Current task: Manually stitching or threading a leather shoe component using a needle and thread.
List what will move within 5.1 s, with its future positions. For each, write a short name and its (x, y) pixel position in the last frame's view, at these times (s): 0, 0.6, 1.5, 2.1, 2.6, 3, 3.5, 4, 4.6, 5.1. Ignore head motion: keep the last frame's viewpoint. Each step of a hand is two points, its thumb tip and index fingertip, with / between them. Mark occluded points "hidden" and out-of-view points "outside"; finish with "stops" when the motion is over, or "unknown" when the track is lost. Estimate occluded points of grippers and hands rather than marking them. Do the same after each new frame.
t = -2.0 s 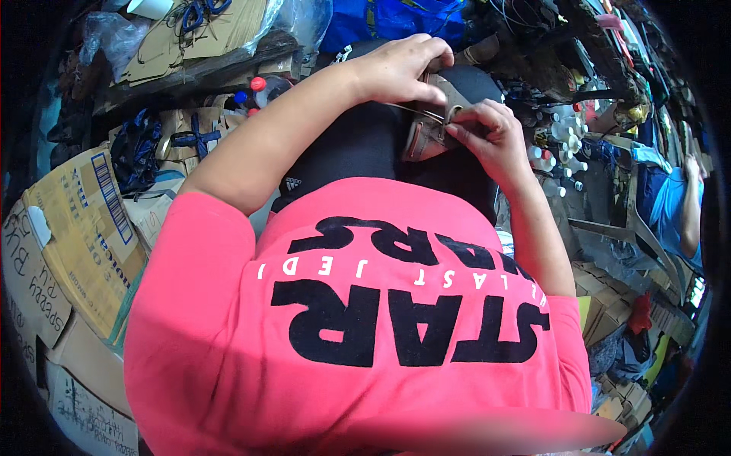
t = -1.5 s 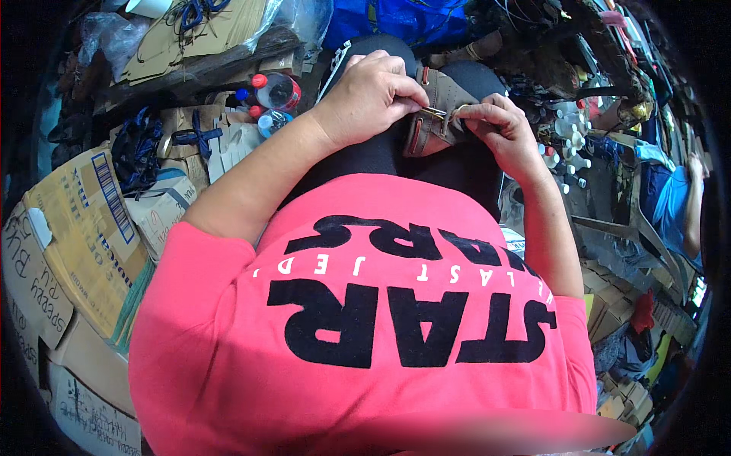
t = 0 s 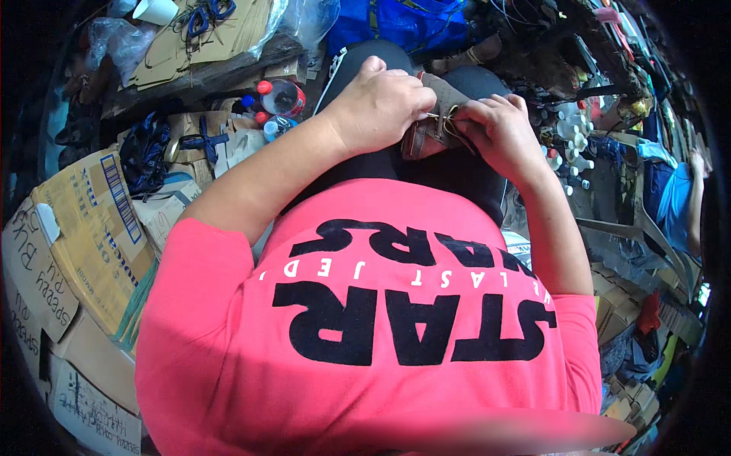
left hand: (418, 112)/(418, 109) (354, 31)/(362, 39) (126, 58)/(145, 26) unknown
right hand: (465, 126)/(464, 122) (540, 84)/(526, 84) (555, 119)/(552, 124) (551, 117)/(545, 123) (546, 120)/(540, 126) (543, 122)/(538, 127) (543, 120)/(537, 126) (539, 123)/(532, 113) (487, 135)/(484, 127) (480, 126)/(475, 117)

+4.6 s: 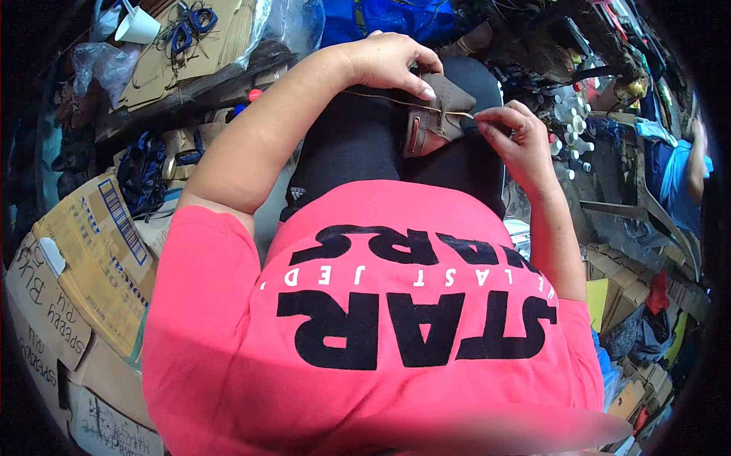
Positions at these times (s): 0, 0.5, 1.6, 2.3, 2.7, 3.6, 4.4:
tan thread with needles: (441, 112) (438, 111) (438, 110) (438, 106) (408, 96) (436, 112) (432, 108)
left hand: (429, 98)/(436, 73) (429, 98)/(433, 74) (432, 98)/(434, 73) (425, 97)/(426, 65) (243, 48)/(288, 25) (410, 110)/(419, 100) (400, 106)/(417, 100)
right hand: (484, 127)/(481, 119) (476, 119)/(470, 110) (471, 117)/(464, 106) (456, 115)/(455, 105) (467, 125)/(451, 110) (470, 115)/(453, 106) (473, 125)/(451, 106)

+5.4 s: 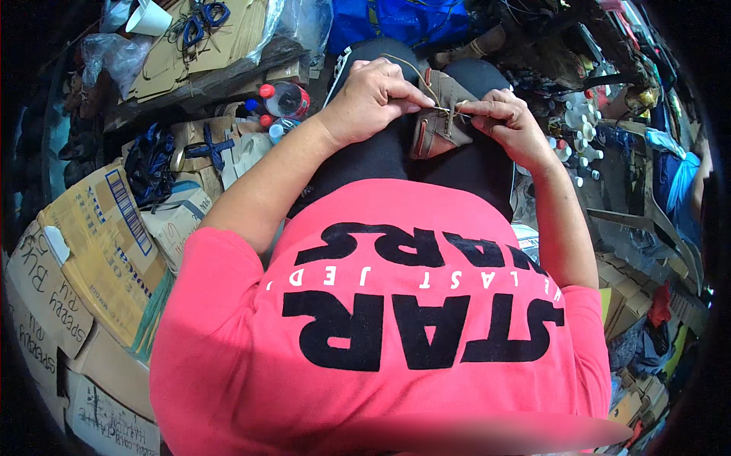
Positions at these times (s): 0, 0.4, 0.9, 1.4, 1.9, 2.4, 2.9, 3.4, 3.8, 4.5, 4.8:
brown leather shoe upper: (441, 116) (441, 116) (437, 113) (438, 113) (436, 112) (439, 117) (420, 115) (449, 121) (439, 112) (442, 114) (443, 121)
tan thread with needles: (443, 109) (442, 109) (432, 109) (441, 106) (445, 105) (446, 110) (446, 115) (459, 119) (438, 111) (434, 109) (444, 121)
left hand: (413, 107)/(425, 103) (419, 96)/(429, 81) (375, 105)/(381, 101) (420, 109)/(422, 96) (433, 109)/(430, 100) (420, 113)/(417, 108) (374, 110)/(373, 110) (422, 107)/(427, 106) (342, 120)/(347, 119) (380, 69)/(386, 53) (426, 106)/(447, 83)
right hand: (475, 124)/(460, 107) (469, 122)/(461, 104) (468, 120)/(460, 102) (464, 116)/(459, 98) (455, 104)/(457, 99) (475, 126)/(475, 118) (530, 133)/(531, 132) (483, 83)/(476, 84) (449, 99)/(464, 100) (509, 99)/(499, 87) (476, 115)/(480, 103)

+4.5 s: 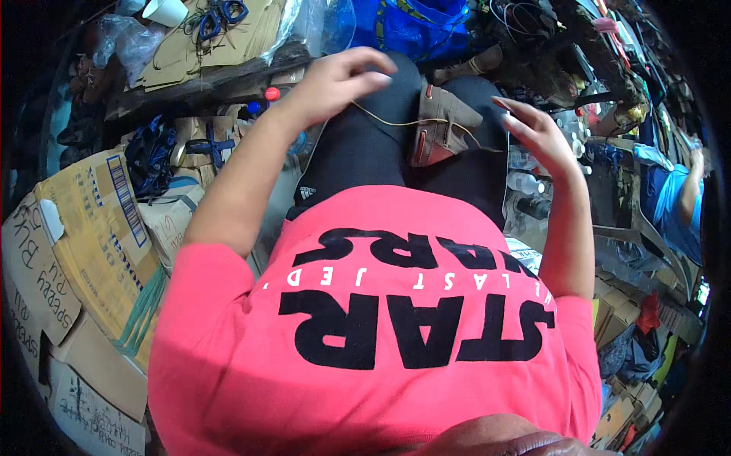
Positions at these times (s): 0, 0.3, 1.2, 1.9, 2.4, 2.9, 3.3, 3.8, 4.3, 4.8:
brown leather shoe upper: (442, 125) (442, 133) (450, 139) (448, 139) (443, 138) stops
tan thread with needles: (434, 121) (441, 133) (450, 137) (447, 137) (447, 133) (446, 136) (446, 135) (445, 132) (445, 130) (448, 137)
left hand: (387, 80)/(393, 65) (426, 118)/(446, 97) (445, 126)/(445, 101) (448, 127)/(446, 102) (445, 120)/(448, 98) (421, 125)/(430, 118) (428, 130)/(435, 126) (421, 124)/(433, 123) (434, 124)/(437, 114) (425, 121)/(429, 117)
right hand: (504, 113)/(495, 103) (472, 128)/(476, 117) (489, 150)/(486, 142) (485, 146)/(481, 137) (465, 143)/(467, 134) (479, 143)/(466, 132) (479, 144)/(465, 133) (469, 140)/(460, 129) (456, 126)/(457, 117) (471, 134)/(472, 131)

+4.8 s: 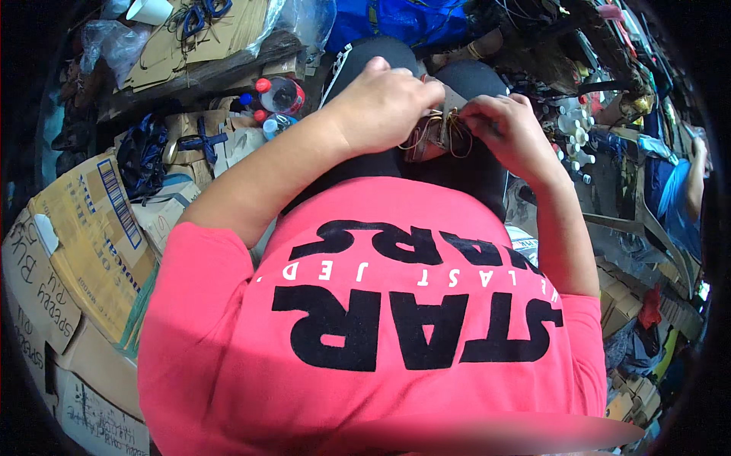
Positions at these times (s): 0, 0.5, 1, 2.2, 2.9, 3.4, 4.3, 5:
tan thread with needles: (445, 125) (442, 115) (437, 105) (443, 112) (448, 111) stops
left hand: (421, 109)/(426, 104) (329, 63)/(329, 66) (331, 45)/(333, 50) (438, 102)/(445, 81) (440, 102)/(444, 80) (417, 82)/(439, 80) (425, 103)/(437, 99) (430, 103)/(431, 91)
right hand: (471, 122)/(471, 119) (545, 105)/(538, 107) (546, 112)/(541, 112) (481, 120)/(476, 110) (472, 119)/(469, 108) (476, 127)/(467, 112) (485, 128)/(465, 110) (458, 111)/(456, 98)

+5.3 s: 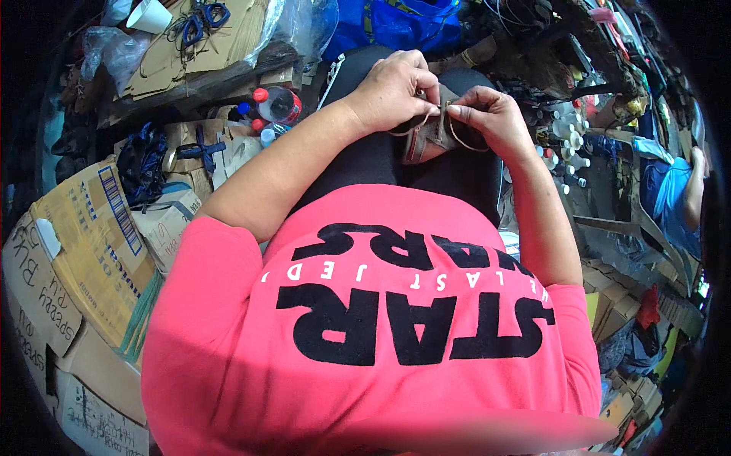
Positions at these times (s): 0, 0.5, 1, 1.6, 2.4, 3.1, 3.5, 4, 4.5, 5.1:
brown leather shoe upper: (432, 128) (431, 136) (431, 128) (430, 129) (433, 143) stops
tan thread with needles: (443, 114) (447, 132) (441, 118) (435, 114) (444, 137) (450, 137) (450, 133) (450, 134) (447, 131) (440, 129)
left hand: (429, 108)/(427, 100) (418, 116)/(420, 111) (361, 66)/(362, 71) (421, 96)/(441, 77) (427, 122)/(431, 107) (431, 121)/(435, 107) (429, 123)/(435, 110) (429, 124)/(435, 110) (428, 125)/(431, 107) (408, 110)/(433, 100)
right hand: (452, 113)/(456, 110) (457, 124)/(458, 123) (536, 108)/(528, 106) (467, 110)/(457, 101) (471, 154)/(470, 145) (509, 134)/(504, 125) (482, 144)/(479, 137) (473, 141)/(468, 132) (468, 137)/(459, 128) (469, 139)/(455, 127)

